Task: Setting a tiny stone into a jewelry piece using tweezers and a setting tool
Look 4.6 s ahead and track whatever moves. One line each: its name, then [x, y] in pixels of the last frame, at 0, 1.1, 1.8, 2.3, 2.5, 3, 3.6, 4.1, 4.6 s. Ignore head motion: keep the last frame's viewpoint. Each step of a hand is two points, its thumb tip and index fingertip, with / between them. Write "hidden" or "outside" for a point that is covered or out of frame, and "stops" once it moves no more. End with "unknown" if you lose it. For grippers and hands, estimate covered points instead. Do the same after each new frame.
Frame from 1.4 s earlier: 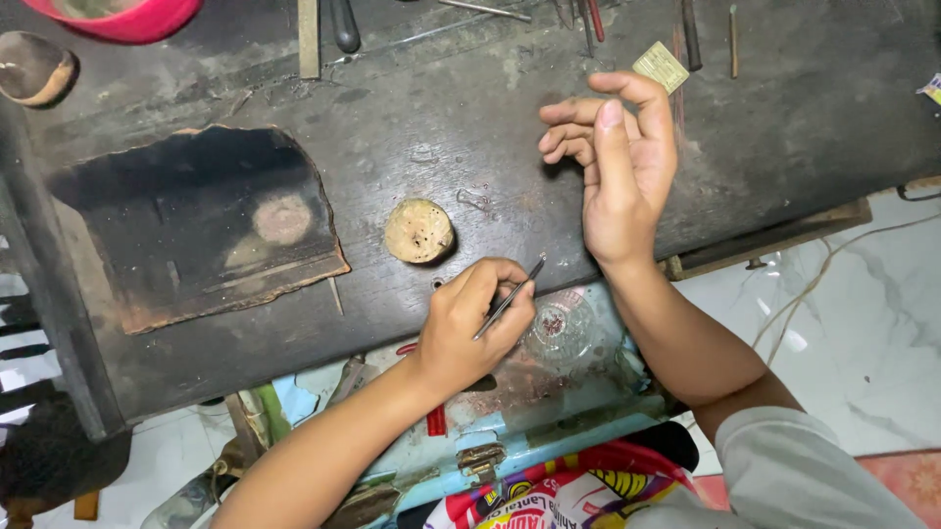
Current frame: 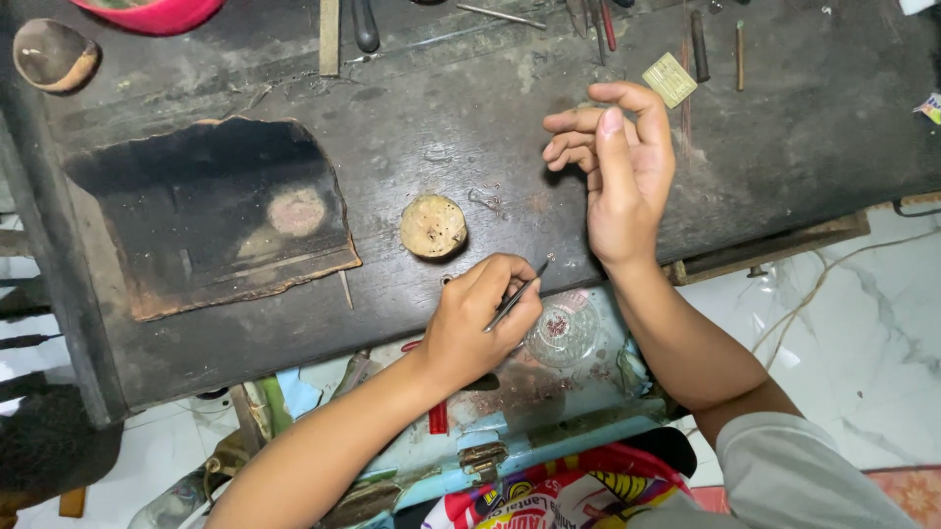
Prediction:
metal tweezers: [516, 297] [516, 297] [418, 304] [382, 297] [380, 315] [424, 357] [443, 355] [444, 350] [502, 317]
left hand: [533, 287]/[530, 280] [533, 287]/[529, 278] [454, 275]/[450, 275] [407, 270]/[408, 266] [409, 284]/[416, 284] [450, 342]/[430, 332] [472, 336]/[453, 330] [467, 337]/[458, 326] [526, 296]/[518, 299]
right hand: [610, 114]/[596, 100] [607, 115]/[593, 101] [506, 179]/[503, 168] [508, 164]/[507, 162] [531, 204]/[533, 195] [522, 265]/[533, 236] [520, 269]/[520, 257] [519, 268]/[521, 258] [599, 128]/[592, 125]

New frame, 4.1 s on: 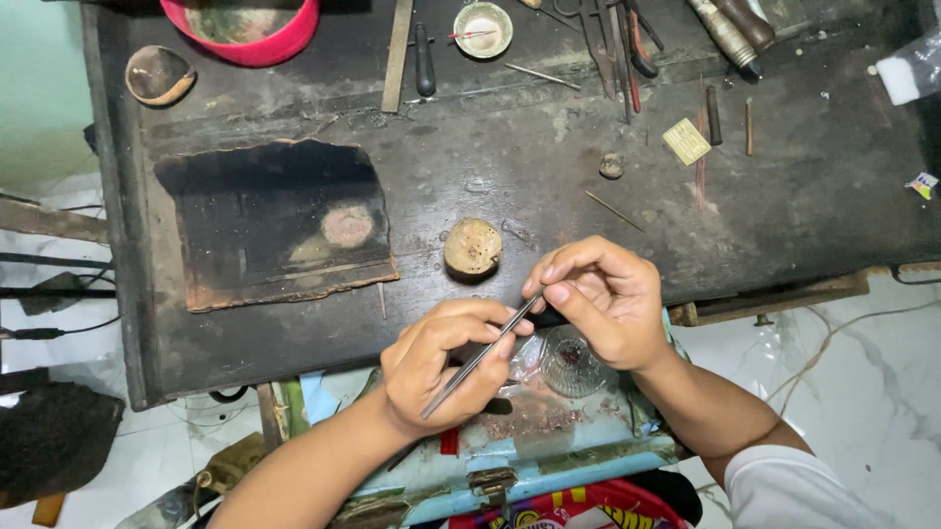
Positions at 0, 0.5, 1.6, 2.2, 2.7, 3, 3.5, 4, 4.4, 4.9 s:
metal tweezers: [482, 354] [528, 337] [537, 322] [538, 320] [510, 330] [479, 324] [453, 334] [459, 343] stops
left hand: [504, 344]/[497, 334] [551, 320]/[544, 322] [553, 312]/[549, 312] [553, 311]/[551, 311] [532, 311]/[527, 315] [501, 301]/[494, 309] [484, 315]/[470, 317] [491, 323]/[475, 326] stops
right hand: [550, 290]/[552, 282] [627, 176]/[620, 173] [620, 180]/[616, 170] [616, 180]/[612, 170] [537, 221]/[540, 216] [531, 235]/[534, 228] [542, 272]/[550, 270] [542, 281]/[558, 267] stops

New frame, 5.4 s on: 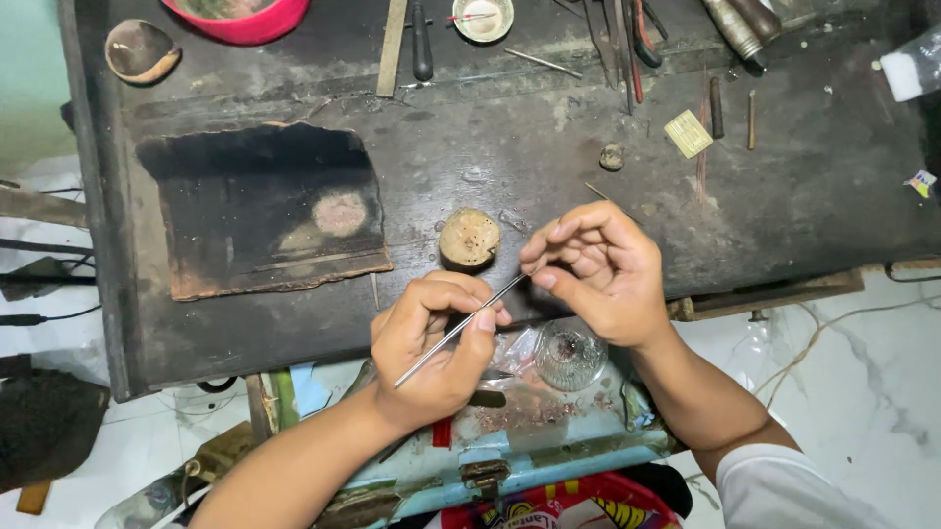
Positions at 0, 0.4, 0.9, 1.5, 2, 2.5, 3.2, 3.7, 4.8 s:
metal tweezers: [460, 329] [519, 319] [532, 312] [533, 312] [536, 317] [537, 317] [537, 318] [537, 316] [431, 305]
left hand: [487, 308]/[475, 312] [539, 304]/[533, 306] [548, 303]/[544, 301] [549, 303]/[543, 302] [552, 310]/[547, 306] [552, 309]/[548, 307] [552, 309]/[549, 303] [551, 308]/[548, 303] [460, 278]/[464, 280]
right hand: [535, 276]/[557, 238] [617, 161]/[626, 156] [611, 166]/[623, 162] [605, 168]/[617, 161] [601, 170]/[615, 161] [599, 170]/[610, 163] [597, 171]/[608, 164] [596, 171]/[607, 164] [530, 209]/[527, 206]

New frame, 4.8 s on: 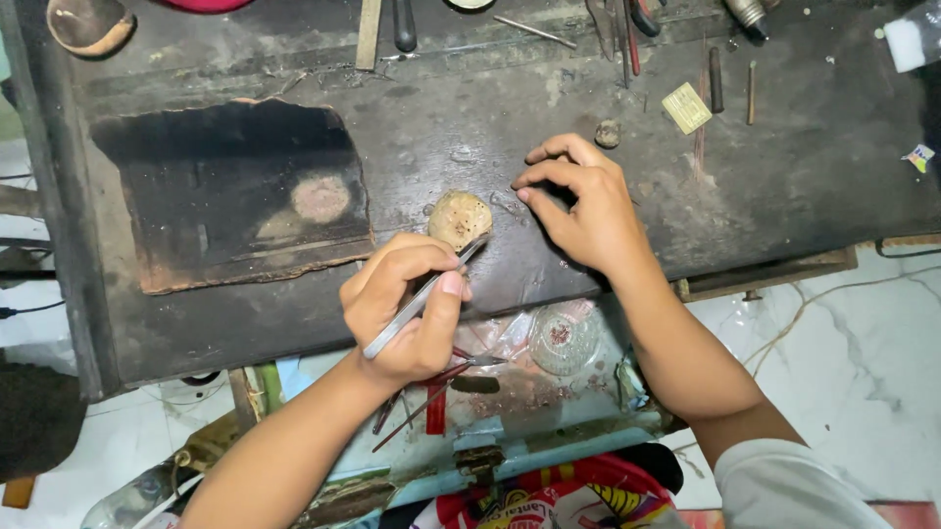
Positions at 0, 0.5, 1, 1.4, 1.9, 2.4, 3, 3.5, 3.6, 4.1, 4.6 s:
metal tweezers: [423, 297] [439, 290] [434, 280] [437, 299] [461, 329] [461, 327] [438, 292] [446, 293] [445, 291] [446, 292] [453, 332]
left hand: [454, 267]/[458, 269] [465, 266]/[460, 259] [480, 262]/[464, 255] [482, 279]/[466, 279] [499, 312]/[481, 316] [501, 310]/[481, 311] [470, 288]/[461, 286] [477, 294]/[465, 290] [474, 290]/[465, 285] [474, 293]/[464, 287] [495, 323]/[472, 321]
right hand: [523, 190]/[521, 186] [540, 167]/[541, 165] [574, 175]/[573, 169] [555, 216]/[553, 214] [542, 257]/[560, 239] [539, 265]/[565, 246] [536, 279]/[573, 240] [545, 292]/[579, 256] [544, 290]/[580, 257] [537, 290]/[543, 285] [539, 289]/[564, 287]

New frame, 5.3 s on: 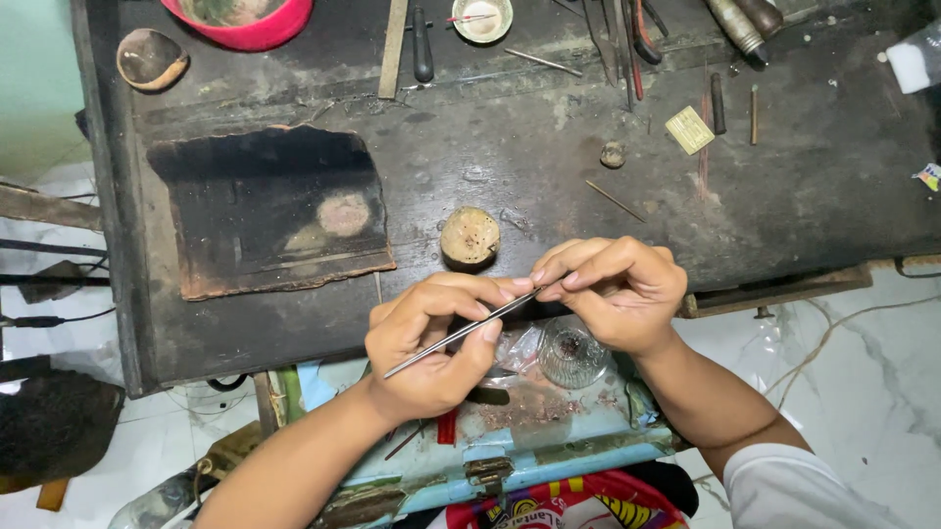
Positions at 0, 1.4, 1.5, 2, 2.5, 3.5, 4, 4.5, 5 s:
metal tweezers: [463, 332] [535, 303] [535, 304] [536, 302] [536, 303] [543, 302] [561, 308] [566, 308] [533, 343]
left hand: [501, 322]/[485, 322] [551, 288]/[538, 302] [550, 288]/[539, 304] [550, 289]/[538, 303] [551, 286]/[540, 302] [552, 284]/[545, 306] [570, 290]/[560, 308] [574, 293]/[565, 306] [525, 374]/[535, 366]
right hand: [539, 289]/[569, 293] [577, 288]/[598, 287] [578, 289]/[597, 288] [576, 285]/[595, 286] [575, 285]/[594, 287] [579, 284]/[595, 286] [580, 286]/[596, 287] [580, 284]/[597, 285] [592, 282]/[592, 278]

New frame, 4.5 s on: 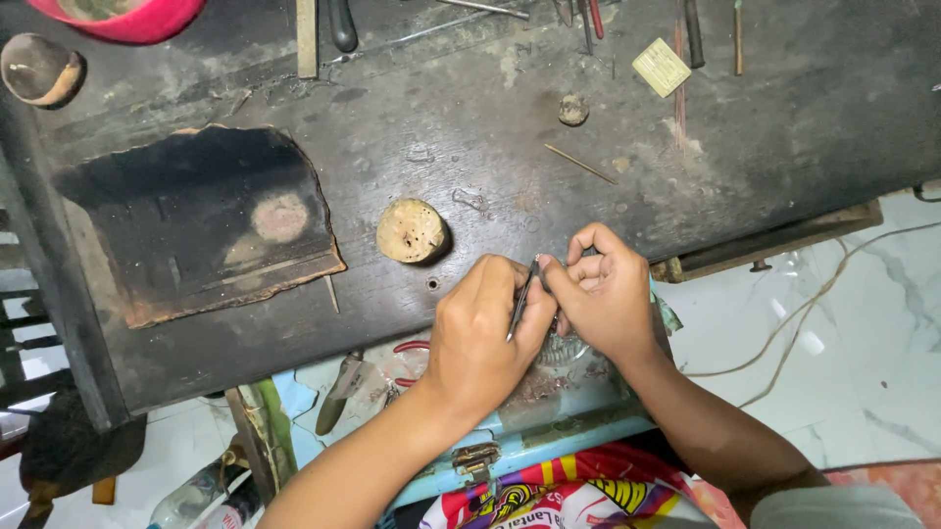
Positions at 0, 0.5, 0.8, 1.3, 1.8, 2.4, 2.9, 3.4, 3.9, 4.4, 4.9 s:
metal tweezers: [522, 300] [504, 330] [506, 324] [519, 307] [520, 307] [524, 305] [524, 302] [528, 304] [509, 317] [525, 315] [520, 329]
left hand: [531, 283]/[521, 299] [497, 364]/[508, 354] [504, 346]/[516, 350] [516, 329]/[530, 332] [517, 329]/[529, 334] [518, 327]/[534, 333] [516, 327]/[533, 321] [517, 328]/[533, 323] [506, 343]/[515, 349] [525, 348]/[535, 350] [516, 359]/[530, 362]
right hand: [547, 263]/[565, 263] [559, 260]/[560, 256] [560, 260]/[558, 255] [552, 256]/[569, 261] [551, 256]/[570, 264] [551, 254]/[570, 263] [553, 258]/[564, 256] [556, 258]/[564, 256] [549, 267]/[535, 248] [564, 262]/[555, 254] [562, 263]/[540, 255]

